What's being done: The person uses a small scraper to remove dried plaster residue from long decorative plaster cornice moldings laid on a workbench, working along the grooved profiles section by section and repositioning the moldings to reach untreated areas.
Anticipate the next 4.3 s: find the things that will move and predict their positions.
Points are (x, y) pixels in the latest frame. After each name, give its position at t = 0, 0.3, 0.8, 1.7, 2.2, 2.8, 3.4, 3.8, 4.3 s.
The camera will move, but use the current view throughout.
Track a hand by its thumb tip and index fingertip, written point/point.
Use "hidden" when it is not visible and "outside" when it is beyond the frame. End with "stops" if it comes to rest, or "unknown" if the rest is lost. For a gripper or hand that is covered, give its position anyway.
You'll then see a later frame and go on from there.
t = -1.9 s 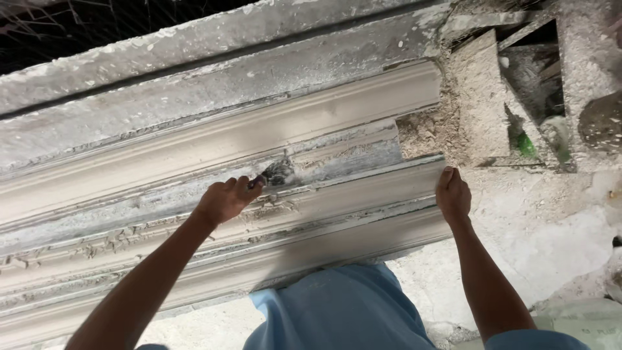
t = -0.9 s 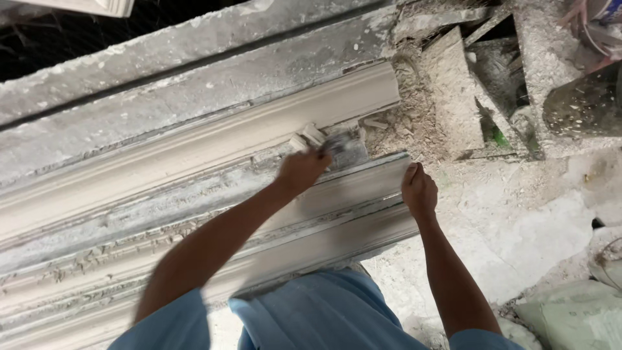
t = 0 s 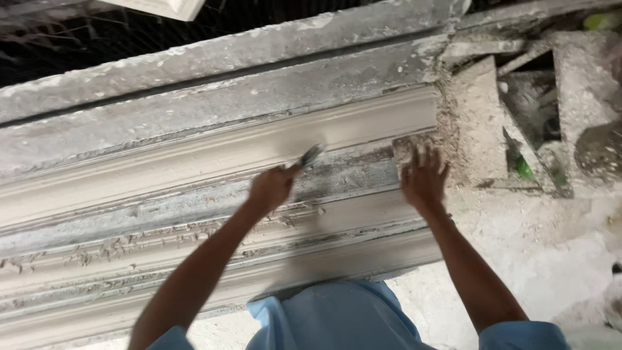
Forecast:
small metal scraper with purple handle: (303, 161) (412, 145) (380, 150) (401, 153) (302, 197) (225, 272) outside outside outside
left hand: (292, 175)/(300, 167) (408, 157)/(406, 153) (379, 160)/(376, 159) (402, 161)/(399, 157) (301, 212)/(299, 192) (235, 293)/(218, 285) outside outside outside
right hand: (402, 163)/(415, 141) (430, 168)/(439, 158) (424, 164)/(423, 160) (426, 161)/(425, 160) (426, 149)/(428, 142) (431, 119)/(448, 116) (122, 343)/(117, 337) outside outside

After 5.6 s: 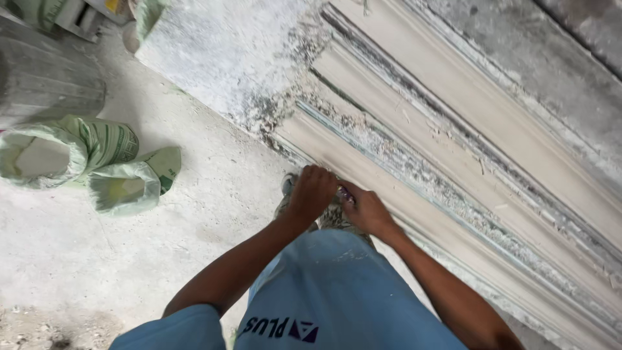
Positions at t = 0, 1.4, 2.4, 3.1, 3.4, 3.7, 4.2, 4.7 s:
small metal scraper with purple handle: (342, 192) (298, 156) (305, 155) (358, 184) (322, 172) (360, 193) (356, 196) (391, 216)
left hand: (332, 191)/(331, 186) (293, 176)/(294, 168) (287, 150)/(310, 155) (337, 177)/(355, 178) (305, 166)/(328, 170) (337, 180)/(360, 190) (333, 184)/(358, 191) (368, 206)/(388, 212)
right hand: (350, 206)/(345, 184) (331, 228)/(334, 201) (418, 237)/(453, 262) (422, 239)/(456, 265) (418, 237)/(452, 263) (418, 241)/(451, 264) (414, 240)/(447, 263) (411, 241)/(438, 259)

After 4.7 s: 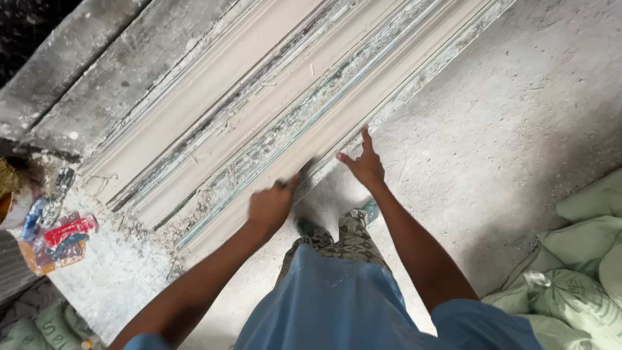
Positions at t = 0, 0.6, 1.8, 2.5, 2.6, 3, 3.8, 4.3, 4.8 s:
small metal scraper with purple handle: (300, 176) (293, 183) (326, 151) (336, 143) (334, 144) (347, 137) (352, 135) (348, 135) (365, 121)
left hand: (283, 197)/(296, 177) (284, 202)/(290, 183) (314, 165)/(321, 149) (324, 158)/(328, 143) (326, 158)/(329, 139) (336, 147)/(341, 131) (336, 152)/(343, 135) (338, 151)/(343, 134) (354, 142)/(359, 120)
right hand: (336, 156)/(368, 126) (376, 123)/(409, 90) (379, 113)/(413, 82) (378, 111)/(411, 79) (377, 112)/(411, 81) (375, 113)/(406, 82) (383, 118)/(409, 85) (431, 83)/(453, 56) (466, 52)/(486, 22)

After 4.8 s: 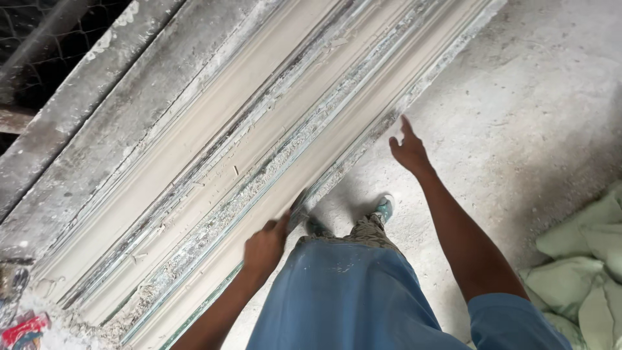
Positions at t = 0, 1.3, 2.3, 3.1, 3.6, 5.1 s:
small metal scraper with purple handle: (294, 209) (364, 143) (409, 95) (461, 38) (452, 42) outside
left hand: (285, 231)/(288, 209) (355, 156)/(367, 133) (391, 116)/(401, 86) (454, 56)/(461, 31) (447, 55)/(453, 33) outside
right hand: (387, 134)/(404, 106) (413, 101)/(435, 66) (463, 37)/outside outside outside outside

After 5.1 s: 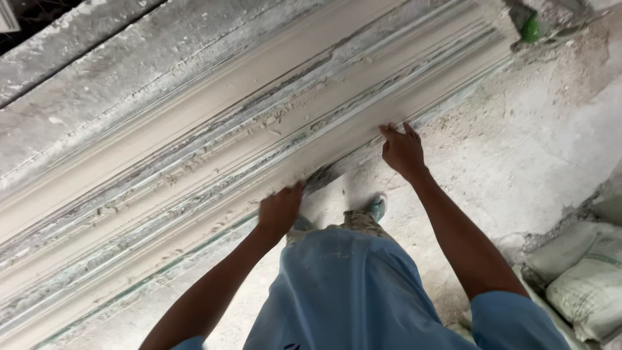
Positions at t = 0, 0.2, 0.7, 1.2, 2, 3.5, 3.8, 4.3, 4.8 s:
small metal scraper with purple handle: (311, 181) (310, 176) (309, 181) (313, 176) (333, 166) (357, 153) (369, 148) (371, 145) (378, 124)
left hand: (301, 193)/(300, 182) (296, 191)/(296, 181) (295, 200)/(301, 189) (299, 199)/(307, 189) (319, 187)/(324, 177) (344, 172)/(348, 164) (357, 161)/(362, 158) (357, 163)/(360, 156) (362, 135)/(364, 134)
right hand: (387, 139)/(379, 121) (396, 128)/(390, 105) (399, 128)/(386, 101) (401, 126)/(386, 102) (405, 127)/(385, 102) (433, 110)/(462, 86) (432, 107)/(465, 82) (435, 106)/(467, 80) (441, 105)/(462, 83)

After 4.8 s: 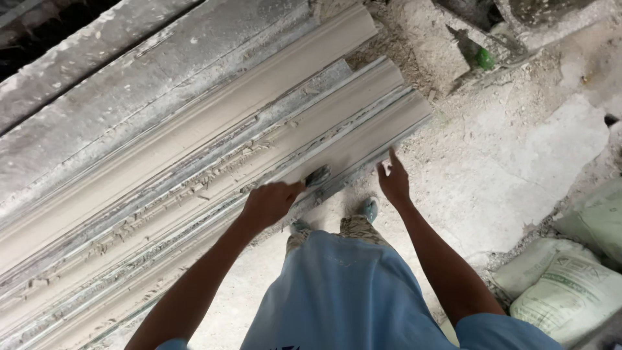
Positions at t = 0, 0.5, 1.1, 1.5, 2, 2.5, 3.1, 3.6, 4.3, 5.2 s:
small metal scraper with purple handle: (311, 180) (306, 195) (312, 192) (314, 192) (314, 191) (315, 191) (322, 187) (341, 172) (313, 201) (353, 172)
left hand: (294, 193)/(299, 190) (293, 211)/(300, 202) (298, 210)/(302, 196) (299, 209)/(304, 194) (300, 210)/(305, 195) (301, 207)/(305, 192) (308, 204)/(312, 187) (325, 194)/(333, 177) (296, 218)/(312, 198) (341, 190)/(351, 173)
right hand: (372, 158)/(391, 136) (398, 128)/(400, 119) (398, 133)/(397, 129) (403, 130)/(399, 126) (402, 131)/(400, 128) (401, 132)/(398, 127) (402, 131)/(398, 130) (402, 131)/(398, 129) (398, 132)/(395, 134) (398, 131)/(393, 136)

